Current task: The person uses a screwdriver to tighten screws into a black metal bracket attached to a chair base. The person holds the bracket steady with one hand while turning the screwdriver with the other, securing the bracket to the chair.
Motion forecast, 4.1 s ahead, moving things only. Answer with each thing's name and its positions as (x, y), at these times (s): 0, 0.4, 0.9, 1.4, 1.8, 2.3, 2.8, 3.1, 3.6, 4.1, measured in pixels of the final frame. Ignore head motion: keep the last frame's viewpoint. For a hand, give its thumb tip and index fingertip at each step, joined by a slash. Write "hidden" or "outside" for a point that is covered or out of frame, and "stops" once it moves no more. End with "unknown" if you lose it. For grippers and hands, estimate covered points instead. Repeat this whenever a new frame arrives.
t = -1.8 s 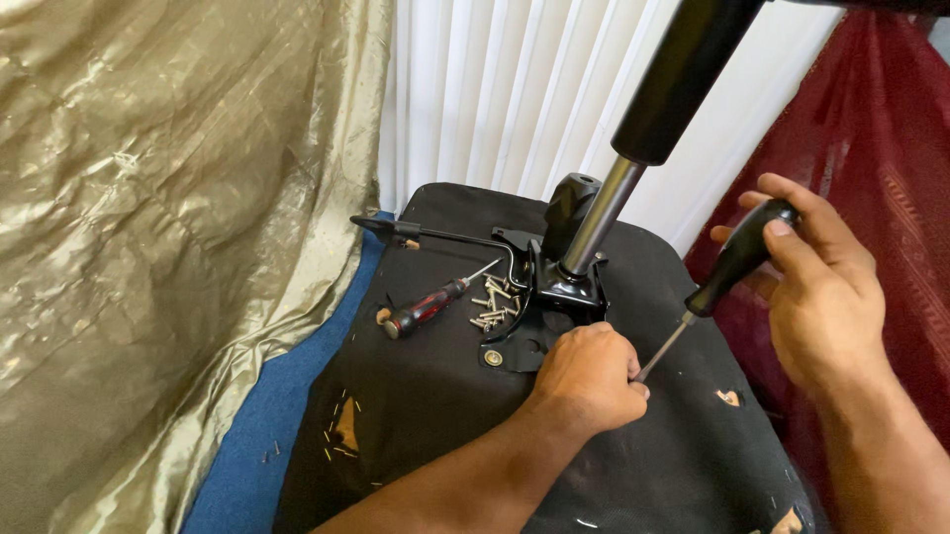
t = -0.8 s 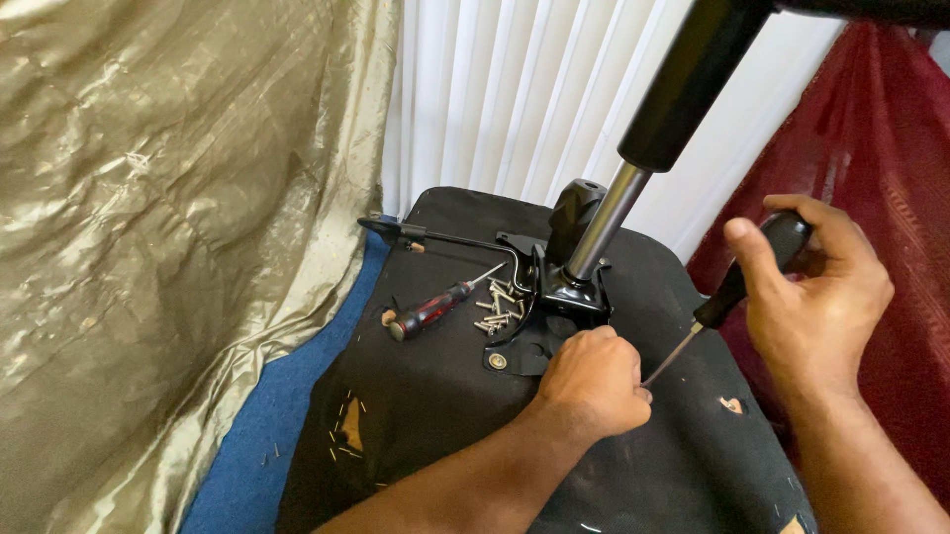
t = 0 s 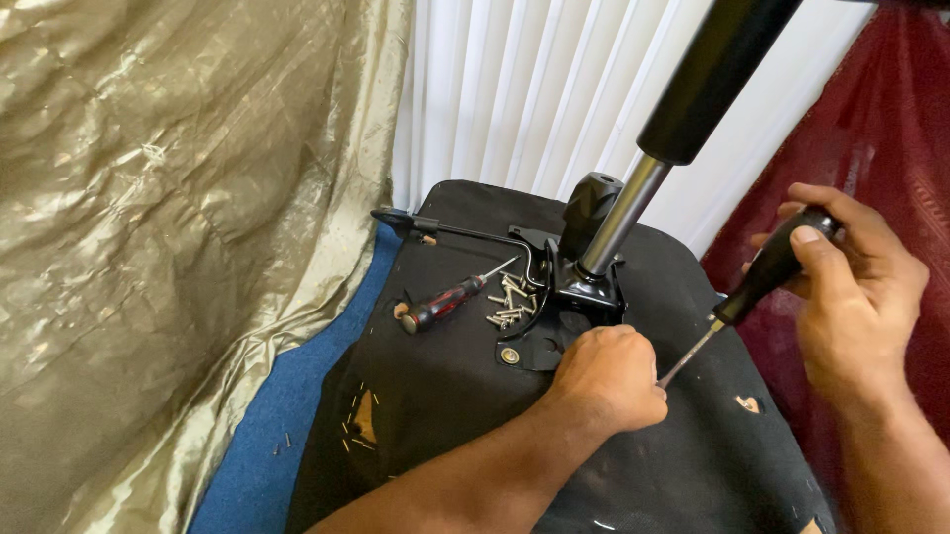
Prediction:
black-handled screwdriver: (748, 291) (755, 302) (727, 279) (749, 288) (760, 296) (756, 293) (747, 285) (753, 299) (751, 291) (746, 286)
right hand: (800, 235)/(798, 196) (765, 230)/(810, 216) (758, 222)/(750, 187) (823, 233)/(804, 204) (810, 218)/(824, 206) (776, 220)/(806, 198) (802, 242)/(799, 198) (757, 225)/(806, 213) (759, 226)/(795, 209) (779, 224)/(778, 189)

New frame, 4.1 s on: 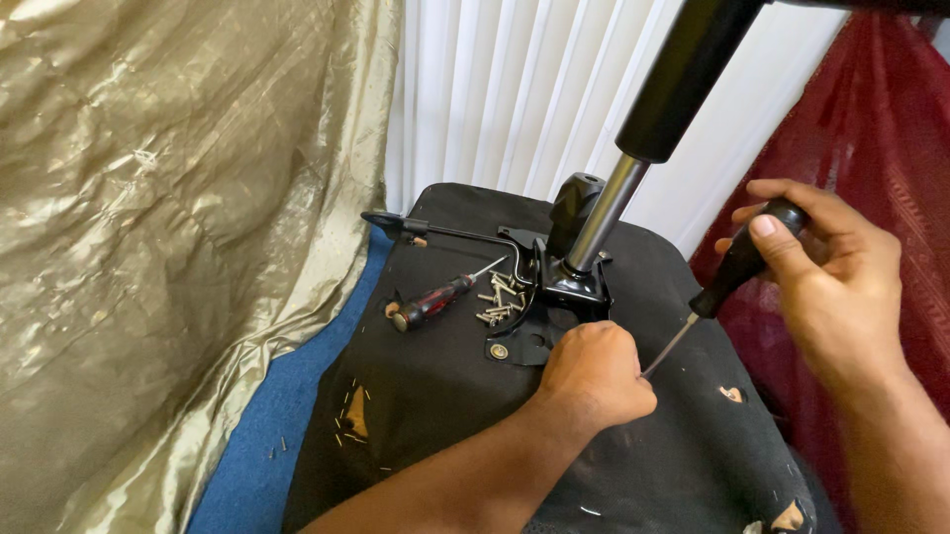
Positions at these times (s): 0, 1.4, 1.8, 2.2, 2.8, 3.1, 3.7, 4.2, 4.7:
black-handled screwdriver: (724, 282) (757, 313) (756, 324) (738, 312) (749, 319) (751, 318) (756, 328) (735, 313) (747, 314)
left hand: (632, 383)/(626, 381) (631, 386)/(629, 385) (652, 392)/(648, 375) (637, 384)/(646, 372) stops
right hand: (754, 221)/(752, 188) (830, 269)/(837, 226) (794, 268)/(840, 248) (762, 259)/(804, 219) (815, 265)/(836, 231) (815, 252)/(821, 236) (815, 277)/(831, 256) (749, 254)/(792, 242) (780, 257)/(815, 226)

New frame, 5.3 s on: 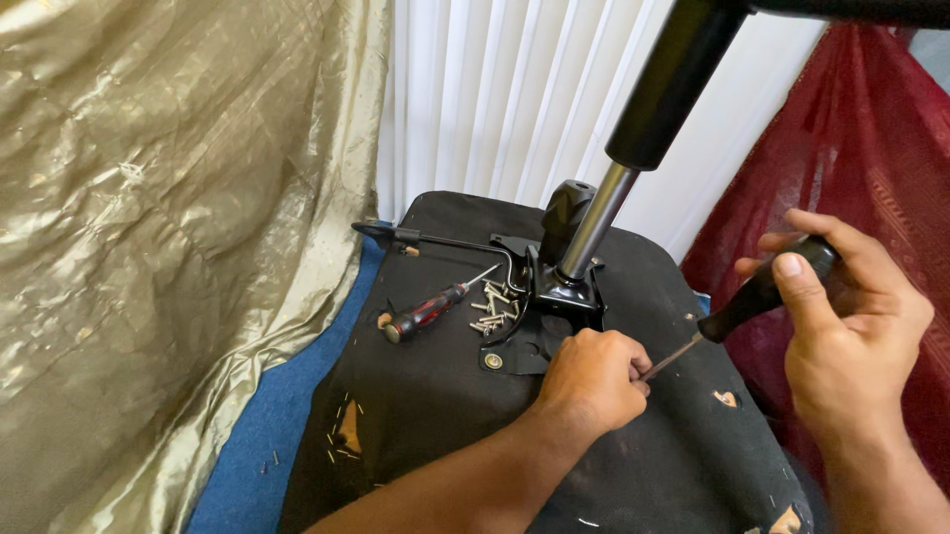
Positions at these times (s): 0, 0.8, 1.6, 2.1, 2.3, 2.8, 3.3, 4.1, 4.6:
black-handled screwdriver: (738, 309) (738, 302) (735, 302) (732, 299) (740, 310) (720, 298) (717, 294) (739, 309) (750, 308)
right hand: (783, 255)/(792, 217) (784, 256)/(785, 208) (777, 241)/(784, 210) (795, 242)/(787, 205) (769, 234)/(798, 218) (771, 243)/(772, 202) (774, 236)/(761, 202) (809, 274)/(816, 220) (797, 261)/(823, 229)

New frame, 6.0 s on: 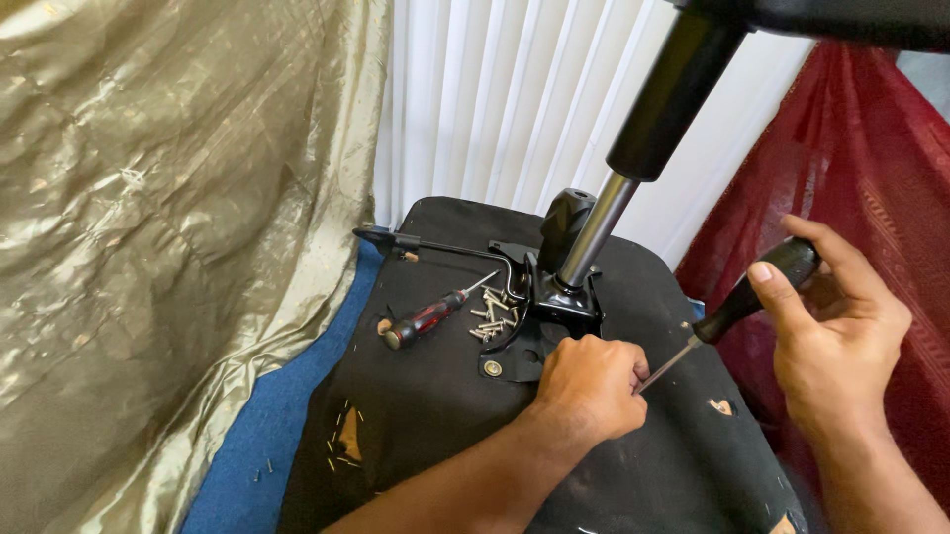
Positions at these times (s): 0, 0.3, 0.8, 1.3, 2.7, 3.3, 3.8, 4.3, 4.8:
right hand: (754, 269)/(783, 230) (761, 268)/(764, 217) (741, 272)/(772, 232) (746, 255)/(762, 214) (763, 254)/(784, 230) (793, 260)/(794, 225) (764, 251)/(782, 219) (750, 277)/(788, 236) (793, 266)/(784, 220)

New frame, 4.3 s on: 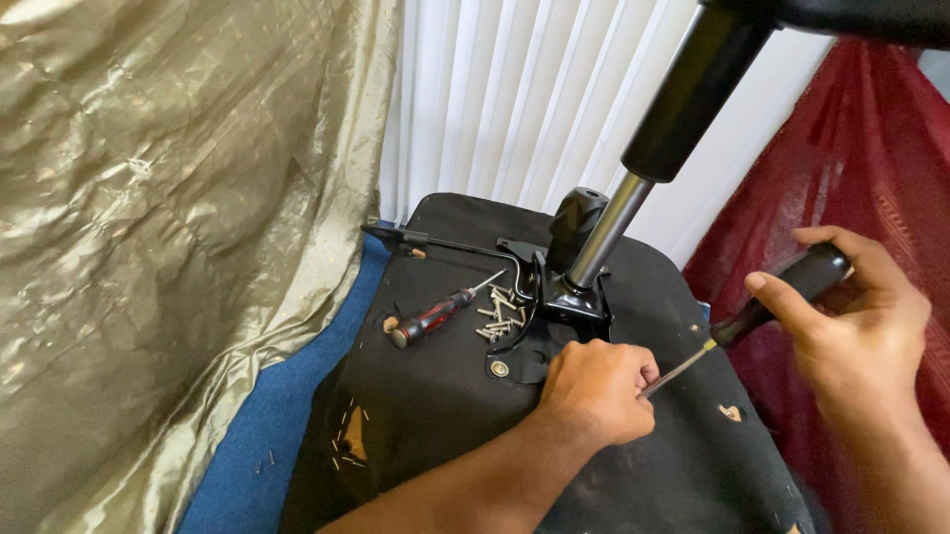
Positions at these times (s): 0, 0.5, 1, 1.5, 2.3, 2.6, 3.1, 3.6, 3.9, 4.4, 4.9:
black-handled screwdriver: (750, 316) (744, 311) (748, 312) (749, 316) (742, 313) (738, 306) (730, 303) (722, 300) stops
right hand: (759, 281)/(799, 241) (803, 272)/(795, 224) (804, 249)/(788, 224) (778, 259)/(803, 249) (778, 245)/(802, 228) (799, 267)/(791, 221) (770, 263)/(781, 209) (723, 256)/(765, 214) (760, 263)/(772, 201) (769, 255)/(765, 213) (738, 243)/(762, 207)

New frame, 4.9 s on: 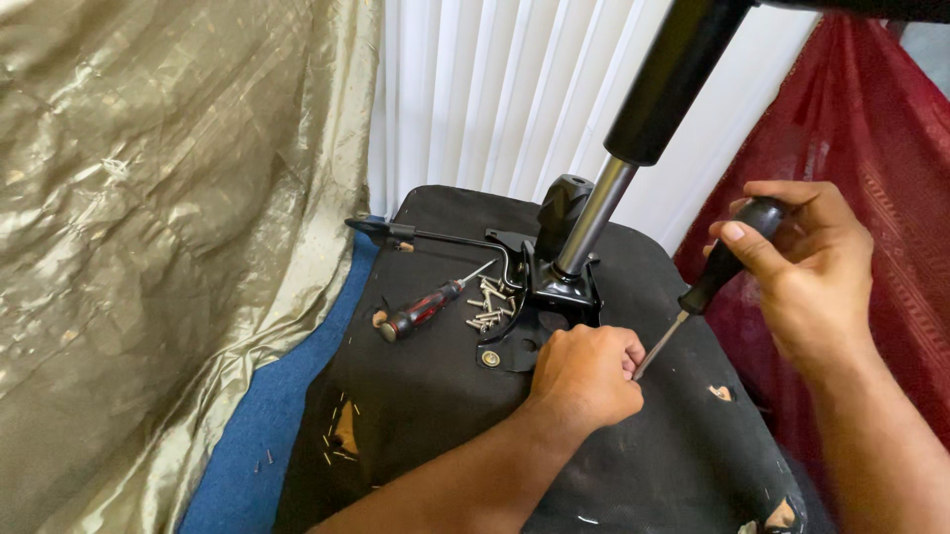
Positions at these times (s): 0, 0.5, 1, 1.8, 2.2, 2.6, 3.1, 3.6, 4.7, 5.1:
right hand: (726, 227)/(749, 190) (749, 228)/(738, 187) (763, 229)/(756, 188) (755, 231)/(746, 191) (739, 227)/(755, 204) (745, 230)/(722, 188) (749, 237)/(744, 193) (730, 228)/(735, 185) (750, 222)/(732, 184) (735, 232)/(749, 197)

